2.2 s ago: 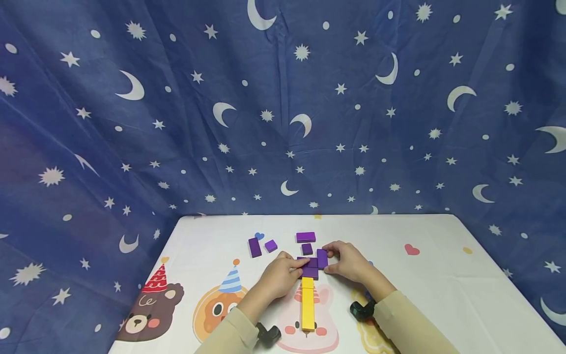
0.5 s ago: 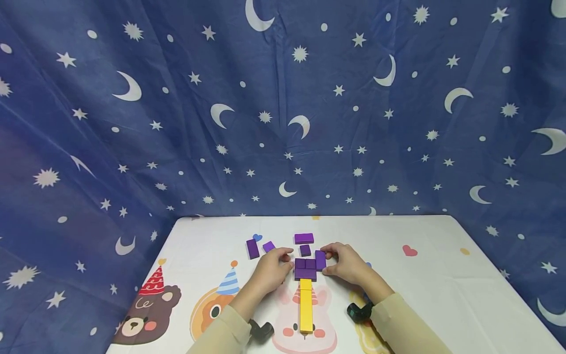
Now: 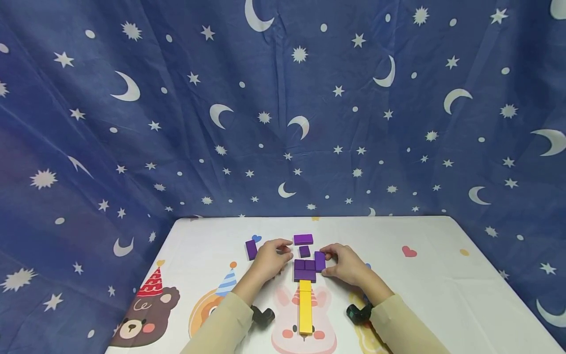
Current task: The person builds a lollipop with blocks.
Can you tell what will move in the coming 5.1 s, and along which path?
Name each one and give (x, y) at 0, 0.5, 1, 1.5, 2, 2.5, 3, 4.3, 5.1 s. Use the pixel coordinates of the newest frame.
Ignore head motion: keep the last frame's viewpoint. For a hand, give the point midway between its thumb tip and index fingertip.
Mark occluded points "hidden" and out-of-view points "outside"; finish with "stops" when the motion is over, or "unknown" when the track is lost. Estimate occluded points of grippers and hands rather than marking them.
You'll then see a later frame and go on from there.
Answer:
left hand: (292, 249) (297, 247) (301, 248) (303, 251) stops

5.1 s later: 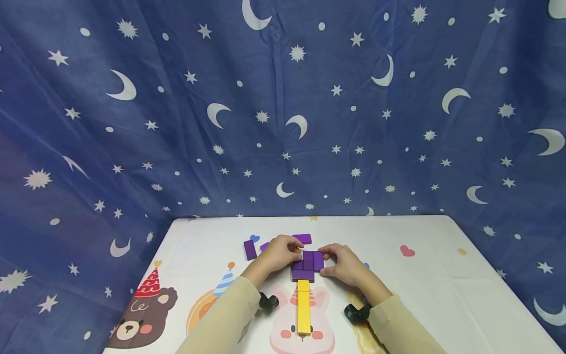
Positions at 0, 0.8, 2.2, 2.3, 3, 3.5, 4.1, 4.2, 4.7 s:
light purple square block: (264, 246) (264, 246) (264, 246) (264, 246) (268, 247) (271, 246) (277, 247) (279, 248) (284, 251)
left hand: (302, 252) (292, 250) (266, 245) (266, 245) (266, 248) (269, 246) (276, 247) (278, 248) (284, 252)

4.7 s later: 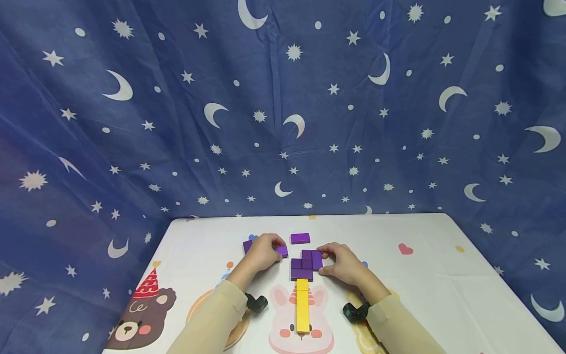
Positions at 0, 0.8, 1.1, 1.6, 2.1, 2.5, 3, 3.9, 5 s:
light purple square block: (282, 251) (288, 252) (289, 252) (292, 251) (296, 252) stops
left hand: (282, 251) (287, 251) (288, 250) (289, 249) (292, 249) (293, 251) (294, 252) (294, 252) (283, 243)

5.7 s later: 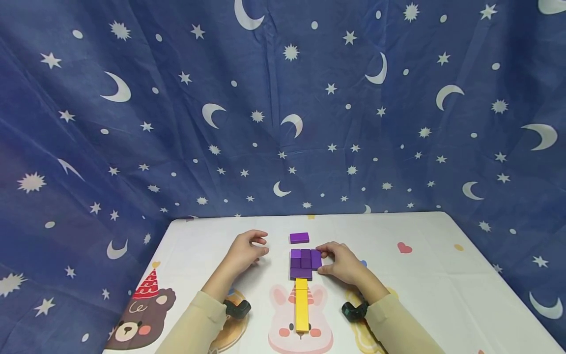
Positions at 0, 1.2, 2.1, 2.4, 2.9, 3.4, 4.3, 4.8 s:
dark purple rectangular block: (247, 249) (247, 249) (250, 249) (253, 251) (264, 253) (274, 254) (285, 257) (286, 258)
left hand: (267, 242) (246, 248) (247, 250) (251, 251) (262, 254) (273, 255) (283, 258) (284, 260)

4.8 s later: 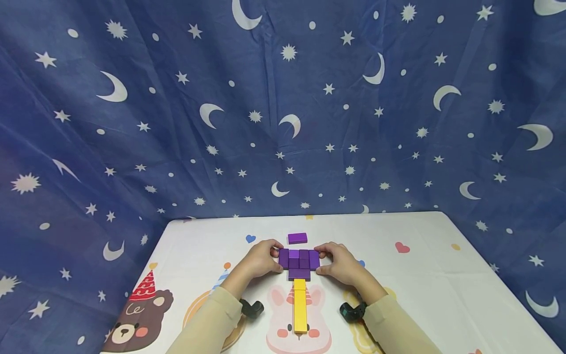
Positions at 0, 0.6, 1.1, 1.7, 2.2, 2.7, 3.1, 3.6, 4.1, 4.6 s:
right hand: (314, 259) (314, 260) (314, 260) (315, 260) (314, 259) (314, 259) (314, 259) (314, 257) (317, 254) (321, 247)

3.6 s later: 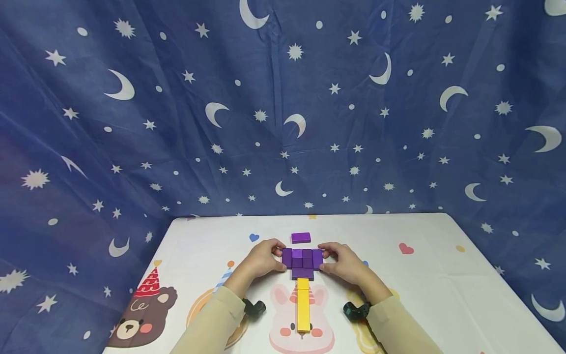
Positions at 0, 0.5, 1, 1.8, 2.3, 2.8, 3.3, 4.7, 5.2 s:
right hand: (318, 257) (321, 254) (324, 247) (314, 237) (310, 237) (307, 236) (307, 239) stops

